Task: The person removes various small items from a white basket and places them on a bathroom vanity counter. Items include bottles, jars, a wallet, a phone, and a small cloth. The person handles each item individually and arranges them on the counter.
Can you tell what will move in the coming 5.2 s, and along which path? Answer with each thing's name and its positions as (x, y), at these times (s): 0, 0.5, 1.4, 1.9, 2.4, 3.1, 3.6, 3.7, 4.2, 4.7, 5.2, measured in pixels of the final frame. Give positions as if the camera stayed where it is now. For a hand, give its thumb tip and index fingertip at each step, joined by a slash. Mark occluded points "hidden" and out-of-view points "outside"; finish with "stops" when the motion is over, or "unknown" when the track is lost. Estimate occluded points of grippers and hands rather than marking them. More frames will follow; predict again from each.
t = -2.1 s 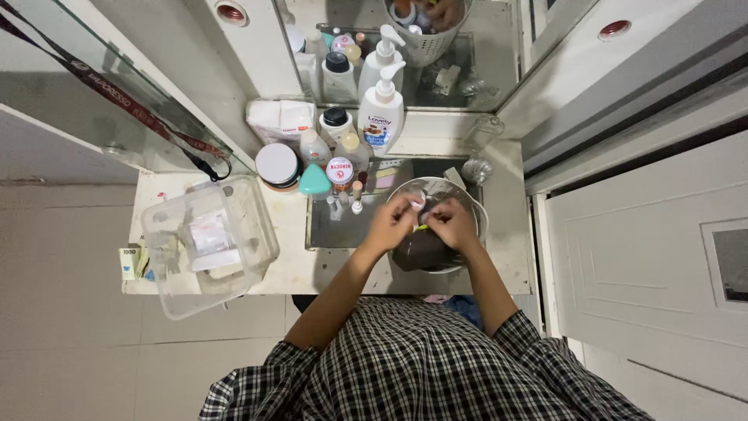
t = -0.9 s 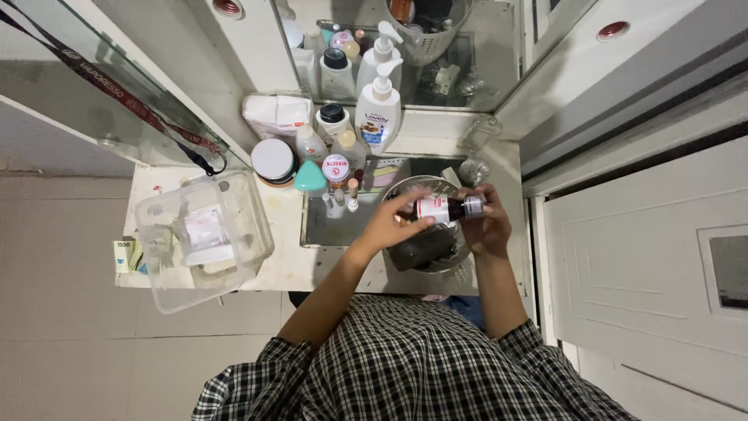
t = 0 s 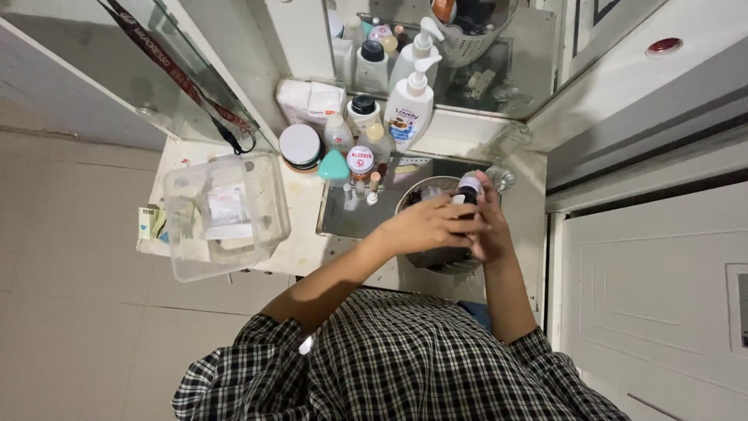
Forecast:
brown medicine bottle with white label: (466, 195) (485, 197) (437, 201) (436, 208) (445, 224) (434, 206) (441, 208) (439, 196) stops
small cream jar with blue label: hidden hidden hidden hidden (439, 197) (461, 219) (455, 213) (454, 212) (449, 207) (447, 205) (448, 199)
round white cream jar lid: hidden hidden hidden hidden (444, 192) (467, 213) (460, 207) (459, 206) (452, 202) (448, 199) (455, 190)
left hand: (469, 237)/(474, 244) (460, 235)/(462, 241) (419, 219)/(433, 194) (421, 215)/(433, 194) (418, 208)/(431, 188) (419, 212)/(434, 192) (413, 209)/(432, 182) (412, 210)/(432, 183) (417, 205)/(432, 187) (427, 198)/(435, 184) (459, 223)/(451, 182)
right hand: (484, 195)/(482, 174) (480, 204)/(501, 170) (430, 217)/(429, 187) (434, 223)/(437, 195) (428, 208)/(443, 187) (455, 218)/(473, 208) (436, 201)/(435, 192) (434, 197)/(433, 199) (452, 219)/(454, 192) (451, 216)/(448, 191) (452, 217)/(475, 195)

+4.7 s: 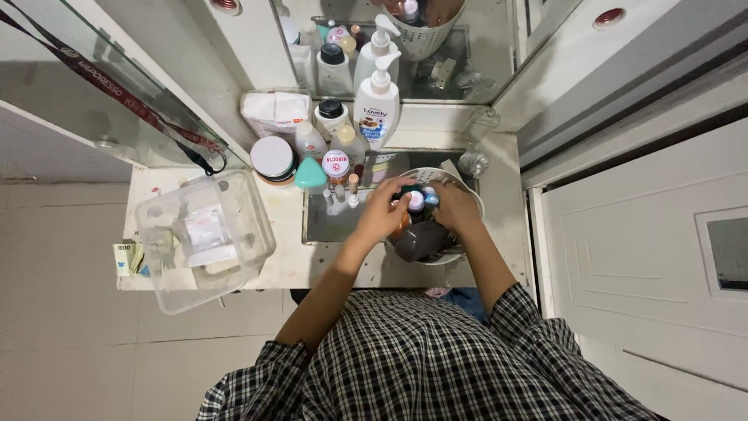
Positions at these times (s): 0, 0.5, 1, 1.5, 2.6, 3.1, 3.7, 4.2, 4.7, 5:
small cream jar with blue label: (430, 198) (429, 195) (432, 196) (436, 207) (429, 197) (431, 197) (432, 196) (423, 194) (414, 199) (417, 199)
round white cream jar lid: (430, 192) (435, 185) (444, 192) (449, 202) (444, 192) (447, 194) (446, 190) (435, 190) (422, 196) (427, 198)
left hand: (409, 196)/(415, 181) (443, 217)/(430, 178) (438, 221)/(431, 159) (441, 238)/(430, 184) (429, 230)/(418, 172) (431, 226)/(423, 171) (437, 227)/(423, 172) (420, 193)/(422, 184) (402, 187)/(411, 196) (405, 192)/(412, 204)
right hand: (435, 209)/(429, 184) (436, 212)/(455, 187) (449, 192)/(444, 176) (451, 182)/(449, 191) (448, 211)/(448, 174) (452, 206)/(451, 170) (448, 195)/(445, 165) (436, 194)/(437, 174) (416, 207)/(425, 184) (415, 212)/(429, 184)

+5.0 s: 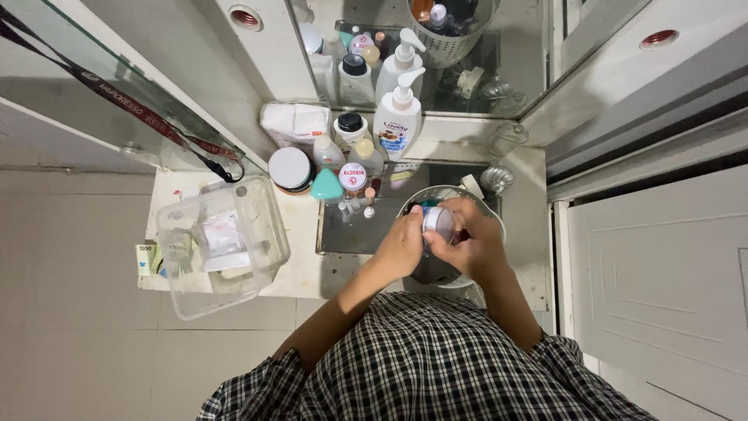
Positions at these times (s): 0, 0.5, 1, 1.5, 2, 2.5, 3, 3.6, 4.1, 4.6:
small cream jar with blue label: (430, 223) (426, 212) (420, 234) (407, 244) (402, 233) (405, 227) (409, 220) (408, 227) (422, 228) (415, 225)
round white cream jar lid: (441, 223) (435, 214) (429, 234) (416, 240) (426, 234) (464, 221) (485, 221) (484, 227) (440, 229) (423, 225)
left hand: (418, 217)/(425, 227) (412, 201)/(432, 203) (406, 213)/(420, 233) (405, 220)/(405, 247) (400, 209)/(402, 228) (393, 198)/(414, 208) (391, 196)/(417, 207) (397, 196)/(434, 219) (405, 204)/(440, 203) (402, 214)/(417, 194)
right hand: (428, 236)/(444, 209) (426, 210)/(429, 203) (412, 233)/(413, 221) (403, 266)/(398, 249) (441, 245)/(430, 256) (456, 250)/(468, 197) (490, 251)/(487, 197) (477, 256)/(495, 201) (445, 254)/(446, 213) (421, 245)/(425, 206)

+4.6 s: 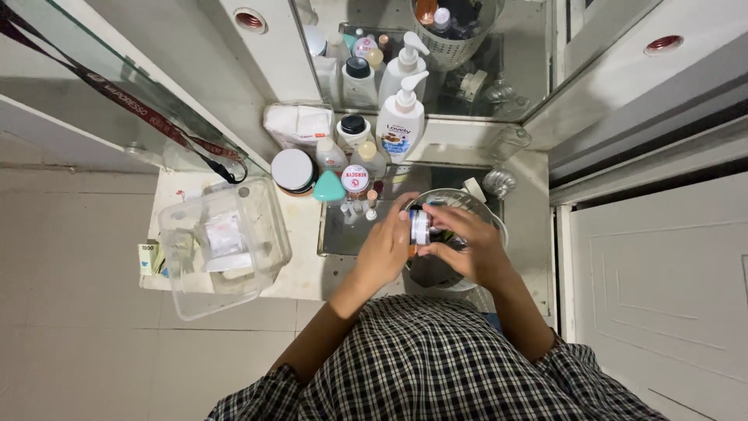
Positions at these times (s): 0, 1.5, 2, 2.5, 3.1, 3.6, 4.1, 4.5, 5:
small cream jar with blue label: (415, 227) (432, 227) (430, 214) (400, 239) (346, 246) (355, 240) (361, 243) (361, 246) (416, 247)
round white cream jar lid: (423, 227) (446, 227) (432, 210) (403, 234) (347, 245) (355, 239) (361, 242) (361, 244) (416, 245)
dark grey glasses case: (432, 269) (432, 269) (432, 269) (432, 269) (432, 269) (435, 255) (453, 235) (456, 236) (458, 237)
left hand: (402, 216)/(418, 197) (438, 251)/(432, 207) (409, 236)/(420, 193) (405, 261)/(395, 206) (354, 256)/(344, 237) (361, 251)/(352, 227) (367, 255)/(356, 231) (372, 255)/(352, 236) (430, 267)/(419, 229)
right hand: (421, 248)/(426, 208) (452, 229)/(443, 210) (424, 227)/(429, 199) (396, 251)/(401, 209) (424, 228)/(428, 214) (417, 262)/(435, 235) (440, 229)/(463, 199) (437, 240)/(476, 192) (453, 225)/(467, 203)

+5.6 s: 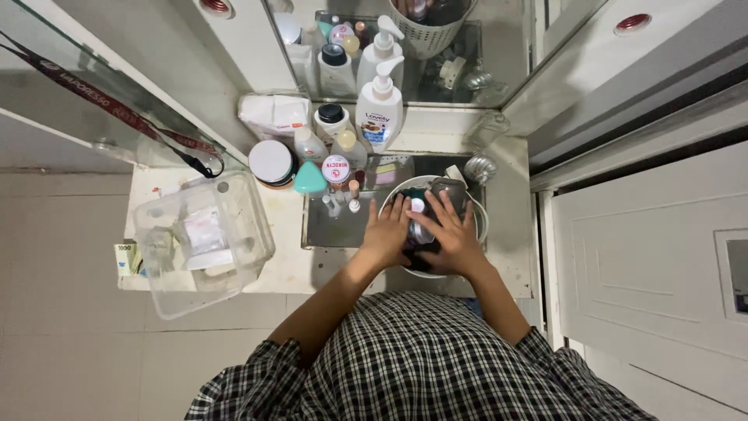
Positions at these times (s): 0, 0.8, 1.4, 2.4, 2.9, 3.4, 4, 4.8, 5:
small cream jar with blue label: (420, 232) (432, 243) (414, 254) stops
round white cream jar lid: (420, 229) (431, 241) (414, 254) stops
dark grey glasses case: (448, 205) (448, 205) (448, 205) (448, 205) (448, 205) (448, 205) (439, 204) (462, 204) (467, 203)
small orange box: hidden (371, 215) (420, 241) (435, 250) stops
clear baby bottle with white ring: hidden (398, 234) (398, 234) (403, 225) (369, 189) (425, 226) (418, 245) (400, 232) (402, 236)
left hand: (406, 267)/(408, 200) (364, 213)/(361, 188) (399, 201)/(409, 186) (409, 224)/(405, 215) (376, 212)/(375, 206) (402, 215)/(416, 199) (426, 231)/(426, 218) (399, 225)/(404, 213) (401, 226)/(408, 213)
right hand: (421, 256)/(408, 214) (443, 232)/(430, 232) (453, 216)/(440, 210) (451, 215)/(439, 209) (450, 216)/(440, 212) (461, 213)/(452, 218) (431, 214)/(452, 186) (486, 186)/(482, 179) (465, 189)/(502, 166)

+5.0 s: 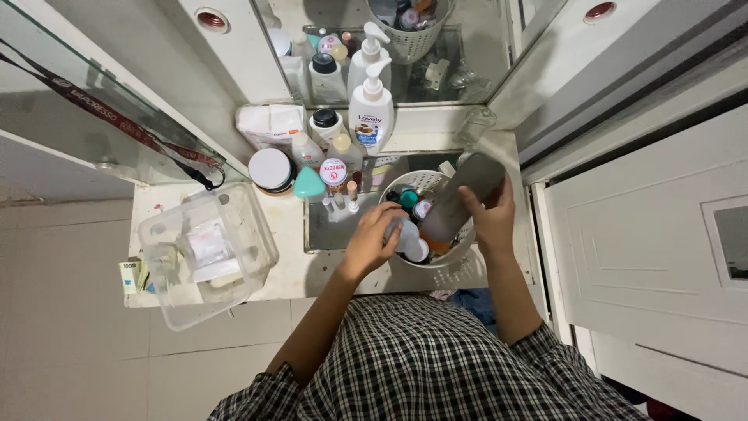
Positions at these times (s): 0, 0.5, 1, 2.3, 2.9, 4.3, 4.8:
brown medicine bottle with white label: (422, 209) (415, 206) hidden (373, 297) (357, 280) (434, 196) (415, 181)
dark grey glasses case: (462, 199) (438, 215) (442, 212) (414, 217) (414, 217) (414, 217) (401, 214)
clear baby bottle with white ring: (401, 235) (392, 238) (392, 238) (392, 238) (392, 238) (382, 234) (368, 233)
left hand: (400, 227)/(406, 214) (410, 214)/(410, 202) (417, 218)/(415, 200) (351, 282)/(342, 265) (274, 306)/(288, 284) (382, 223)/(381, 209) (364, 220)/(358, 204)
right hand: (459, 186)/(493, 162) (435, 215)/(451, 191) (434, 215)/(441, 194) (391, 274)/(386, 293) (374, 287)/(350, 272) (420, 203)/(418, 189) (375, 208)/(374, 192)

